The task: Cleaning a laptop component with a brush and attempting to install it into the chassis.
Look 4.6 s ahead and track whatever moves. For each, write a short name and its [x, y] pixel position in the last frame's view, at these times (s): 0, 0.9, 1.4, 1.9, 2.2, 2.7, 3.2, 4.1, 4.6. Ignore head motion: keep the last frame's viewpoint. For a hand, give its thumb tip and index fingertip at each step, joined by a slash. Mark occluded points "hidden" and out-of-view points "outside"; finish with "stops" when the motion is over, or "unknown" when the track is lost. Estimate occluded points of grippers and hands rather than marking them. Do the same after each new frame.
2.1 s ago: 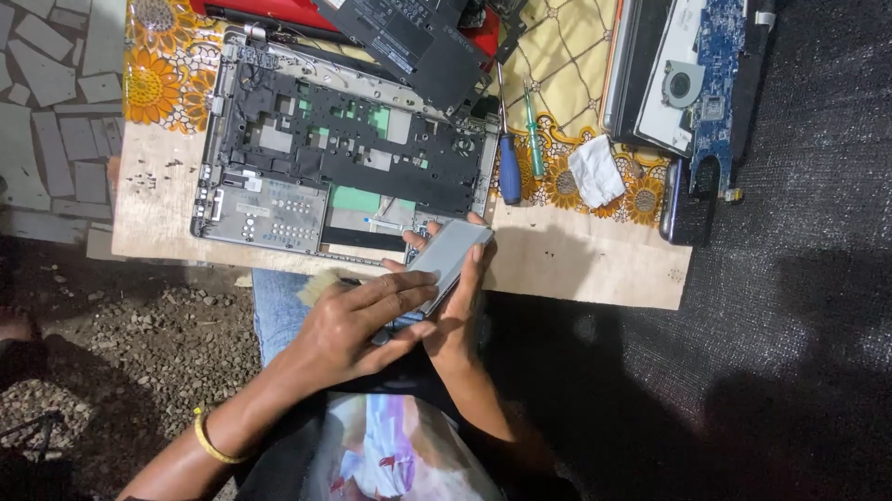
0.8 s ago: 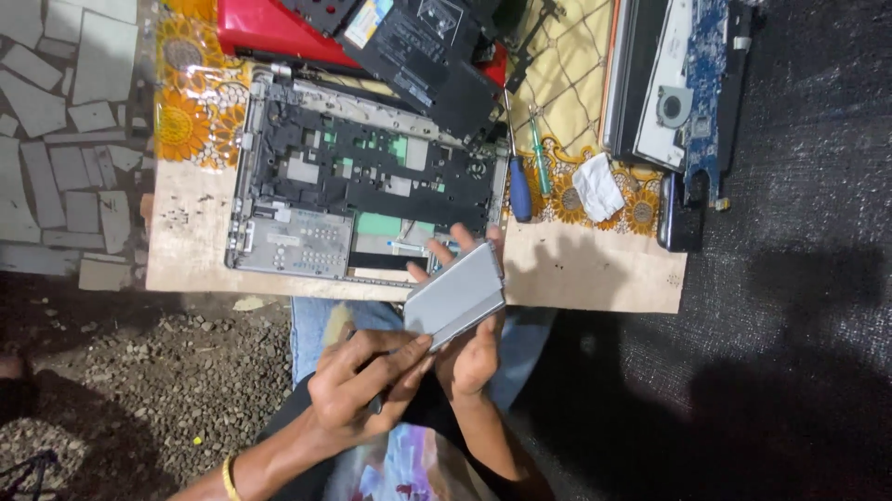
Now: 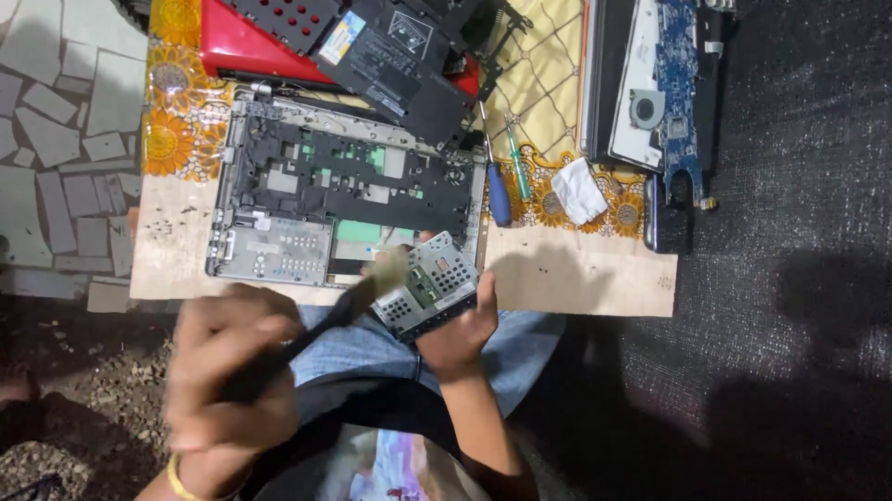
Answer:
gray laptop touchpad module: [429, 285] [438, 302] [447, 304] [432, 302] [432, 300] [428, 296] [433, 300] [435, 294] [446, 277]
black-handled paintbrush: [315, 330] [398, 369] [373, 396] [398, 354] [392, 384] [395, 374] [365, 310] [385, 341] [389, 387]
left hand: [178, 432]/[274, 326] [414, 386]/[397, 402] [388, 401]/[358, 422] [421, 369]/[409, 359] [420, 385]/[377, 399] [413, 386]/[407, 383] [380, 323]/[380, 313] [393, 379]/[399, 342] [389, 399]/[406, 396]
right hand: [489, 271]/[426, 238] [502, 286]/[428, 260] [518, 281]/[438, 259] [500, 268]/[414, 260] [499, 261]/[412, 258] [492, 254]/[406, 258] [502, 263]/[411, 259] [508, 256]/[411, 255] [517, 255]/[439, 234]

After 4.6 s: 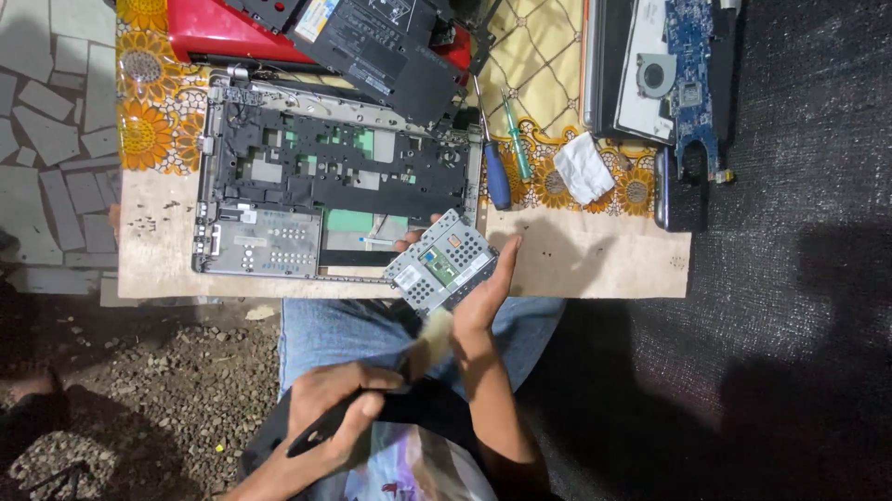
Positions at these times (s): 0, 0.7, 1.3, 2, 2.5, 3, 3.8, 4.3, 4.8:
gray laptop touchpad module: [442, 264] [451, 267] [441, 256] [435, 252] [436, 259] [433, 270] [435, 270] [431, 271] [408, 292]
black-handled paintbrush: [379, 383] [364, 374] [364, 364] [354, 352] [360, 342] [332, 327] [360, 340] [359, 324] [411, 347]
left hand: [377, 396]/[399, 392] [365, 355]/[382, 381] [362, 366]/[386, 371] [340, 366]/[369, 355] [381, 353]/[378, 332] [334, 330]/[348, 319] [357, 335]/[370, 350] [373, 333]/[378, 322] [411, 385]/[425, 363]
right hand: [516, 240]/[434, 220] [531, 250]/[446, 222] [524, 240]/[435, 213] [524, 247]/[433, 209] [492, 289]/[420, 224] [485, 308]/[415, 238] [493, 302]/[425, 236] [485, 306]/[420, 240] [478, 285]/[393, 257]

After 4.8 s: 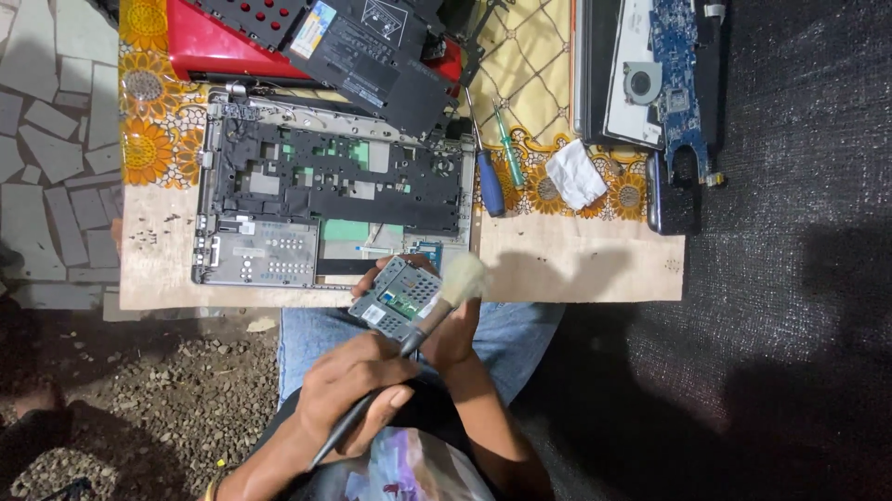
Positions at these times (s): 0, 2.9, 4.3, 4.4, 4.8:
gray laptop touchpad module: [400, 301] [228, 280] [342, 230] [339, 225] [353, 228]
black-handled paintbrush: [401, 355] [168, 322] [229, 261] [318, 271] [317, 283]
left hand: [402, 392]/[417, 370] [209, 295]/[207, 306] [196, 301]/[219, 266] [329, 291]/[328, 289] [310, 293]/[315, 308]
right hand: [468, 292]/[385, 267] [182, 434]/[207, 486] [387, 205]/[339, 177] [391, 199]/[334, 172] [427, 196]/[346, 172]

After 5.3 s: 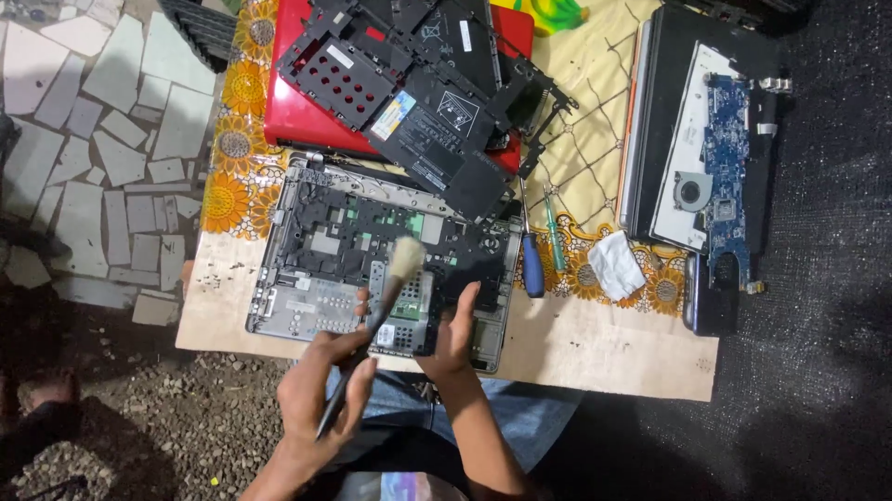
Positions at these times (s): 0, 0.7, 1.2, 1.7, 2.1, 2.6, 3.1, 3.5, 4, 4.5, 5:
gray laptop touchpad module: [403, 309] [416, 300] [428, 306] [423, 306] [415, 317] [415, 311] [407, 318] [402, 322] [402, 321] stops
black-handled paintbrush: [367, 337] [352, 332] [344, 387] [354, 388] [291, 339] [361, 393] [362, 398] [358, 404] [349, 387] [369, 383] [367, 403]
left hand: [373, 365]/[364, 337] [357, 365]/[359, 334] [323, 383]/[345, 395] [352, 384]/[322, 416] [265, 367]/[278, 352] [348, 397]/[347, 408] [339, 398]/[337, 425] [349, 402]/[318, 432] [337, 382]/[328, 409] [346, 400]/[363, 393] [366, 400]/[322, 431]
right hand: [480, 287]/[377, 280] [490, 285]/[425, 269] [491, 285]/[424, 253] [490, 288]/[421, 252] [481, 296]/[404, 268] [483, 293]/[408, 261] [475, 294]/[397, 268] [470, 294]/[388, 272] [471, 297]/[391, 272] stops

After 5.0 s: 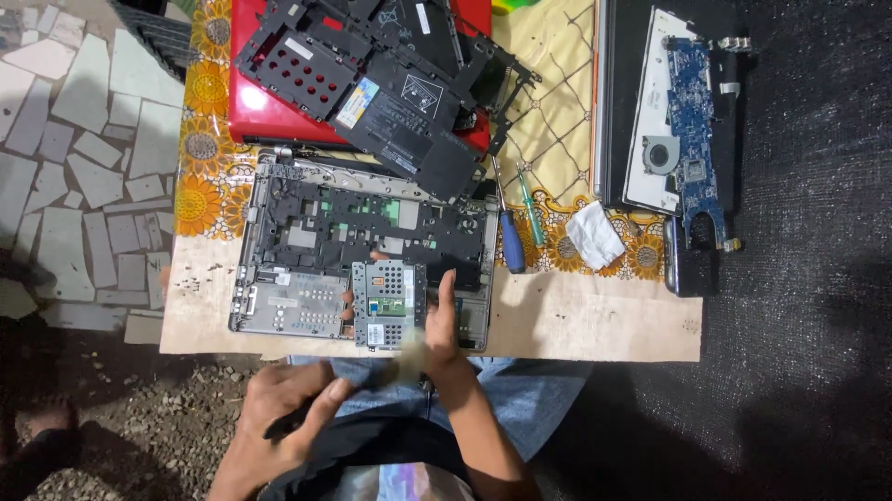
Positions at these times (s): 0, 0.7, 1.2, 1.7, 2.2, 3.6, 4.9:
gray laptop touchpad module: [389, 303] [399, 299] [398, 296] [390, 298] [357, 338] [386, 310] [385, 315]
black-handled paintbrush: [348, 385] [322, 364] [323, 384] [297, 383] [265, 369] [342, 350] [307, 333]
left hand: [346, 382]/[306, 416] [304, 360]/[300, 398] [312, 369]/[284, 408] [266, 362]/[281, 395] [206, 342]/[238, 361] [329, 366]/[323, 379] [265, 355]/[281, 352]
right hand: [453, 269]/[371, 257] [461, 269]/[389, 255] [458, 268]/[382, 251] [447, 273]/[374, 252] [380, 328]/[400, 346] [443, 278]/[367, 264] [436, 287]/[432, 282]

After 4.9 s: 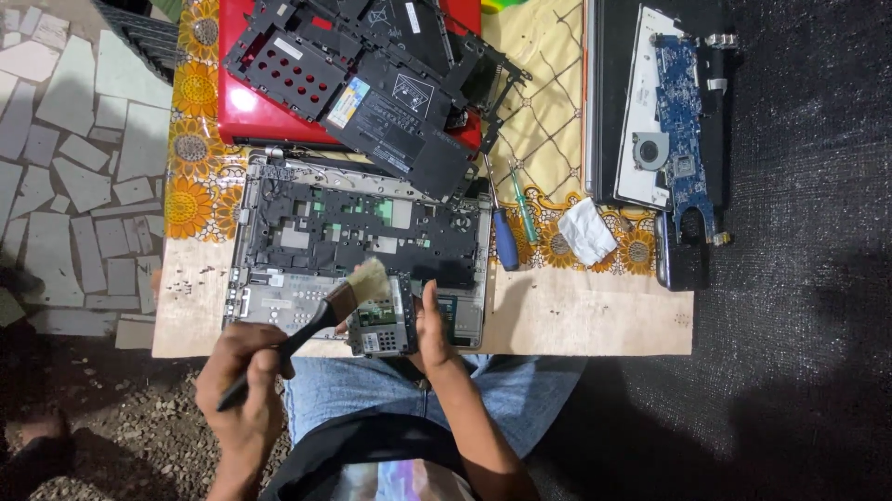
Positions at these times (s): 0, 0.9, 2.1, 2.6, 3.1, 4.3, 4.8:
black-handled paintbrush: [304, 334] [338, 345] hidden hidden [378, 414] [335, 420] [323, 423]
left hand: [262, 357]/[278, 353] [332, 368]/[341, 351] unknown
right hand: [433, 286]/[428, 281] [441, 276]/[366, 266] stops

